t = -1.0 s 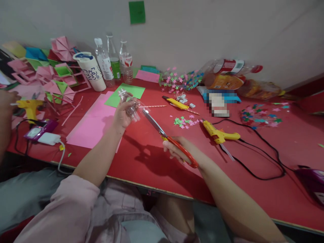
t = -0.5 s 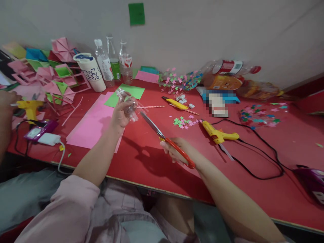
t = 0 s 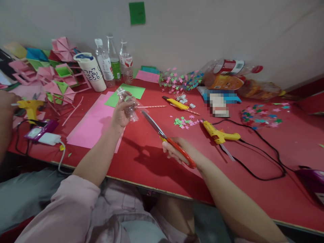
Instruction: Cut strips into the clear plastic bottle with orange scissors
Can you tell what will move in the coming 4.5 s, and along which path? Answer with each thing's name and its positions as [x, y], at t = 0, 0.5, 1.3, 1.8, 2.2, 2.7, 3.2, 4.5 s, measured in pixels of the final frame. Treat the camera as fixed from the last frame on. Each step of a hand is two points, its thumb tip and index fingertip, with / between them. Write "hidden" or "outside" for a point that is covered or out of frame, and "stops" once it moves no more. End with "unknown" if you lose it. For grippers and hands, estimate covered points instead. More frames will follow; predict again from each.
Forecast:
clear plastic bottle top: [128, 105] [130, 106] [132, 107] [134, 108] [133, 108] [138, 110] [137, 109] [145, 114]
left hand: [136, 101]/[130, 93] [137, 103]/[132, 91] [139, 107]/[135, 98] [141, 108]/[137, 99] [141, 108]/[136, 98] [145, 112]/[142, 101] [144, 112]/[142, 101] [149, 118]/[148, 107]

